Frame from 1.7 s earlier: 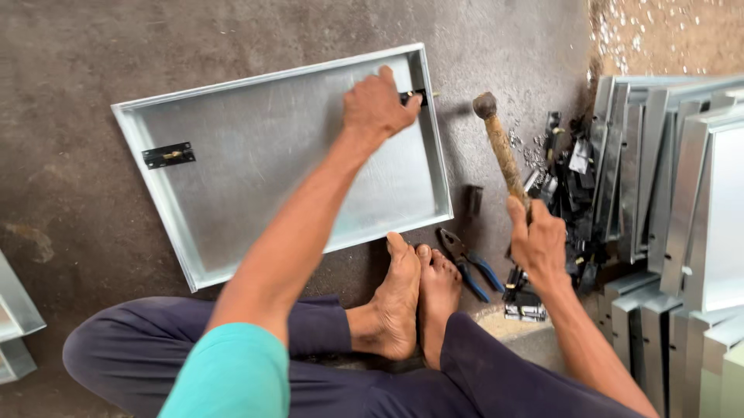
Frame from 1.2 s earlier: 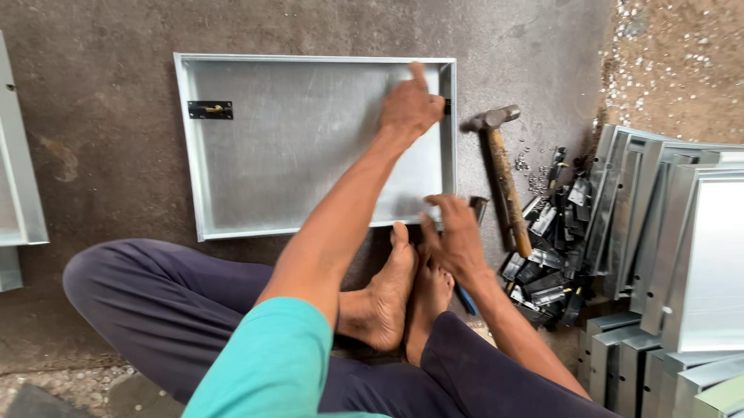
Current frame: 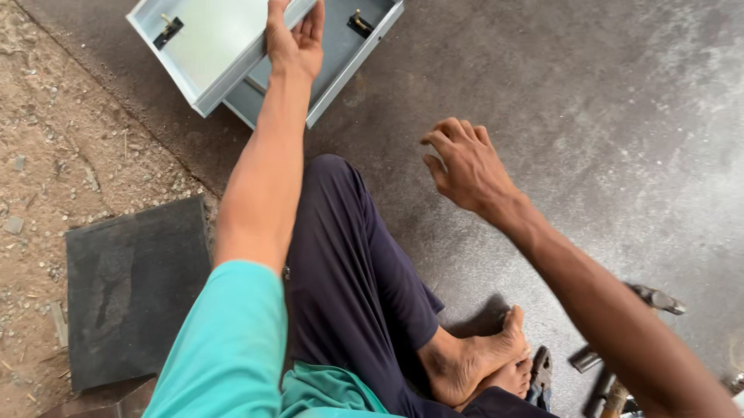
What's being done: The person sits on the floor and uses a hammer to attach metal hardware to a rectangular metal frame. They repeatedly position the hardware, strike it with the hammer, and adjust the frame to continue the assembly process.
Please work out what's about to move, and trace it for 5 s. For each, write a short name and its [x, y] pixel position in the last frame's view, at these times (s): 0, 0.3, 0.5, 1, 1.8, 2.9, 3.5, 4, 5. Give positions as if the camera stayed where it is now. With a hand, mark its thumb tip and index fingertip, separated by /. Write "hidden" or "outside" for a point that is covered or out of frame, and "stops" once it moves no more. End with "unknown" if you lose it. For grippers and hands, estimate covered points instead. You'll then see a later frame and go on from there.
rectangular sheet-metal tray: [212, 37] [247, 52] [247, 52] [247, 52] [247, 52] [247, 52] [247, 52] hidden hidden
rectangular sheet-metal tray: outside outside outside outside outside [544, 174] [554, 187] [570, 169] [569, 200]
wooden-handled hammer: [628, 366] [628, 366] [628, 366] [628, 366] [628, 366] [671, 324] [652, 300] [579, 319] [589, 361]
left hand: outside [367, 70]/[347, 61] [356, 62]/[345, 55] [469, 118]/[467, 108] [720, 400]/[713, 348] [528, 265]/[496, 265] [528, 276]/[501, 273] [535, 267]/[509, 244] [600, 297]/[618, 288]
right hand: [430, 161]/[429, 143] [475, 156]/[475, 146] [483, 140]/[483, 134] outside outside [675, 364]/[676, 358] [675, 340]/[652, 340] [595, 360]/[591, 354] [636, 360]/[644, 359]

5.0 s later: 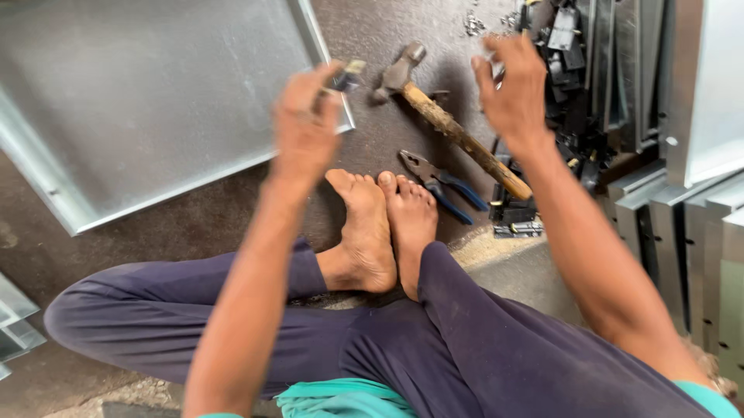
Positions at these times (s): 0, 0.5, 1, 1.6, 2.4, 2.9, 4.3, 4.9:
wooden-handled hammer: [448, 125] [448, 125] [448, 125] [448, 125] [419, 106] [402, 91] [560, 75] [449, 132]
black latch with brass bolt: [344, 77] [312, 80] [307, 72] [324, 58] [322, 60] [323, 57] [316, 57] [316, 57]
thin steel punch: [471, 84] [471, 84] [471, 84] [471, 84] [471, 84] [471, 84] [484, 88] [311, 20]
left hand: [350, 96]/[347, 68] [306, 91]/[302, 66] [315, 87]/[306, 70] [333, 71]/[322, 56] [325, 65]/[321, 61] [328, 61]/[322, 66] [485, 67]/[490, 71] [323, 25]/[326, 21]
right hand: [480, 69]/[488, 57] [477, 36]/[476, 33] [344, 56]/[350, 57] [351, 68]/[367, 69] [432, 152]/[441, 160] [409, 129]/[425, 147] [516, 137]/[509, 155] [457, 186]/[465, 185]

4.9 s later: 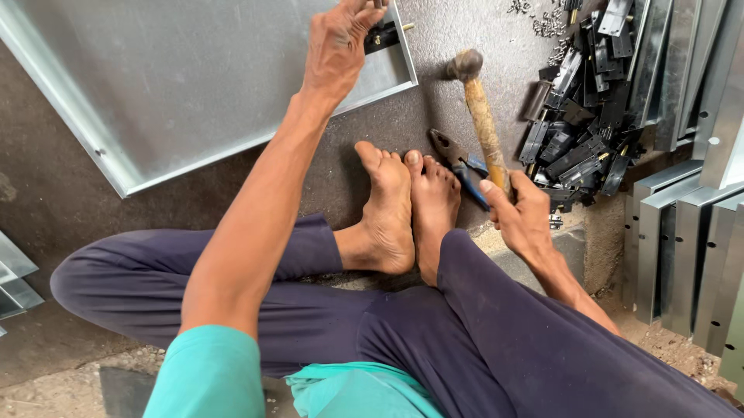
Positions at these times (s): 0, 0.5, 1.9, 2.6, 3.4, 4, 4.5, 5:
rectangular sheet-metal tray: [209, 64] [209, 64] [209, 64] [209, 64] [209, 64] [209, 64] [226, 77] [152, 108]
wooden-handled hammer: [484, 130] [668, 143] [634, 110] [467, 142] [486, 77] [516, 148] [573, 168] [573, 168]
black latch with brass bolt: [380, 37] [380, 37] [380, 37] [380, 37] [380, 37] [380, 37] [403, 74] hidden
thin steel punch: [378, 5] [392, 31] [524, 182] stops
short thick steel cylinder: [537, 100] [537, 100] [539, 104] [369, 16] outside [411, 81] [480, 135] [480, 135]
left hand: [373, 9]/[375, 5] [392, 36]/[396, 20] [516, 112]/[531, 104] [381, 33]/[384, 7] [375, 8]/outside [383, 70]/[375, 38] [383, 100]/[371, 76] [382, 69]/[353, 65]
right hand: [490, 186]/[496, 185] [583, 171]/[543, 165] [596, 176]/[569, 200] [482, 183]/[484, 210] [511, 144]/[502, 154] [537, 188]/[564, 192] [514, 64]/[521, 60] [415, 58]/[413, 49]

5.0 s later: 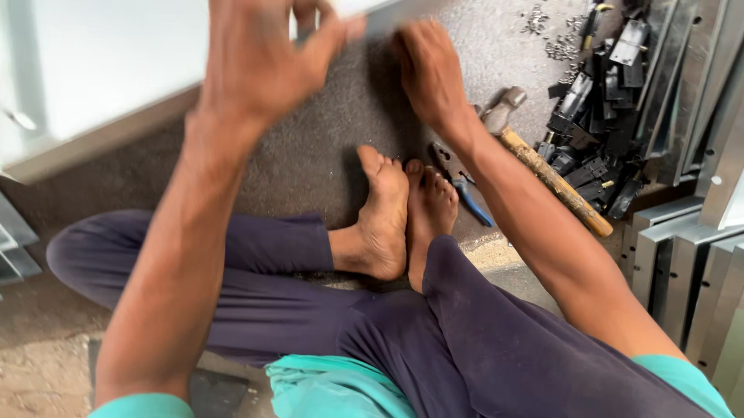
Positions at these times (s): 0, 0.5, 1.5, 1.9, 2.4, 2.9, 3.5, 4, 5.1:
rectangular sheet-metal tray: [128, 58] [228, 81] [227, 79] [231, 77] hidden hidden [223, 25] [212, 24] [219, 51]
wooden-handled hammer: [541, 168] [507, 149] [427, 92] [427, 86] [452, 84] [426, 88] [469, 102] [481, 128] [503, 164]
left hand: [354, 43]/[326, 37] [362, 98]/[345, 88] [365, 94]/[352, 86] [367, 94]/[353, 84] unknown
right hand: [402, 48]/[400, 38] [518, 170]/[548, 155] [448, 141]/[451, 163] [442, 139]/[446, 155] [455, 146]/[458, 160] [458, 141]/[458, 160] [480, 169]/[477, 187] [488, 157]/[505, 140] [517, 123]/[536, 101]

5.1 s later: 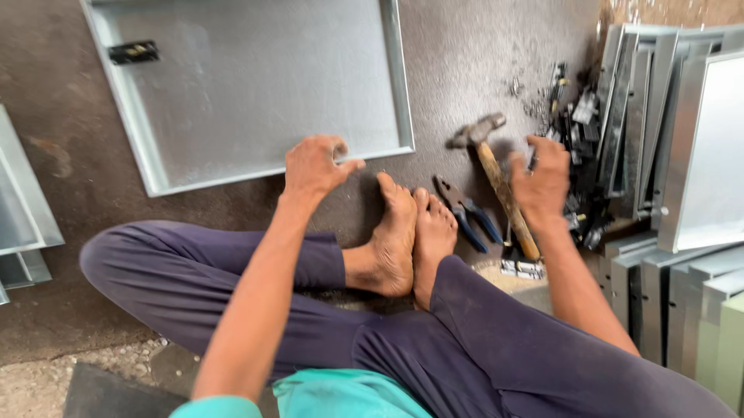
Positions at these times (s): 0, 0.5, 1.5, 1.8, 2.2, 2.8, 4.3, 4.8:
rectangular sheet-metal tray: [256, 81] [239, 83] [231, 102] stops
wooden-handled hammer: [500, 186] [500, 186] [500, 186] [500, 186] [500, 186] [500, 186] [502, 136] [432, 71]
black latch with brass bolt: hidden hidden [346, 100] [318, 113] [325, 64] [364, 29] [379, 26] [382, 31]
left hand: [362, 167]/[340, 154] [386, 158]/[376, 144] [352, 115]/[346, 81] [325, 123]/[316, 97] [319, 76]/[319, 69] [362, 34]/[358, 31] [385, 33]/[365, 36] [377, 27]/[371, 32]
right hand: [511, 157]/[526, 140] [560, 159]/[573, 151] [520, 106]/[532, 94] [528, 102]/[533, 100] [514, 68]/[514, 74] [417, 19]/[410, 27] [493, 182]/[510, 170] [439, 112]/[446, 129]

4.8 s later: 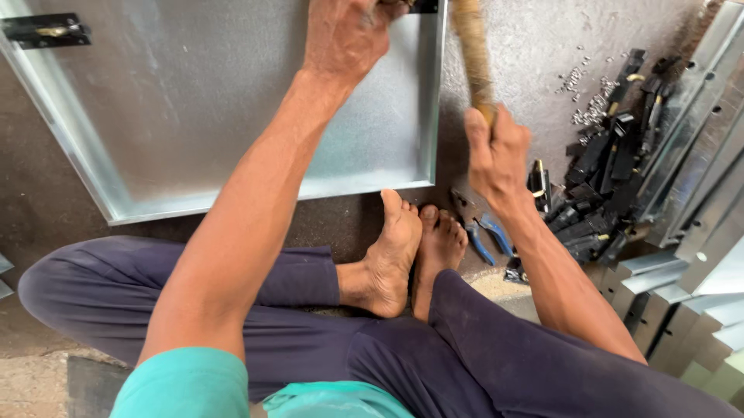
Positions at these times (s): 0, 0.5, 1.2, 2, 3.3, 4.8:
wooden-handled hammer: [474, 58] [642, 87] [733, 158] [529, 124] [664, 120] [518, 129]
black latch with brass bolt: [416, 6] [421, 1] outside stops
thin steel punch: hidden hidden [541, 231] hidden [468, 89] [468, 89]
short thick steel cylinder: hidden hidden hidden hidden [532, 128] outside
right hand: [478, 116]/[483, 131] [603, 133]/[581, 154] [688, 195]/[654, 210] [531, 181]/[525, 195] [641, 168]/[615, 197] [521, 180]/[521, 203]

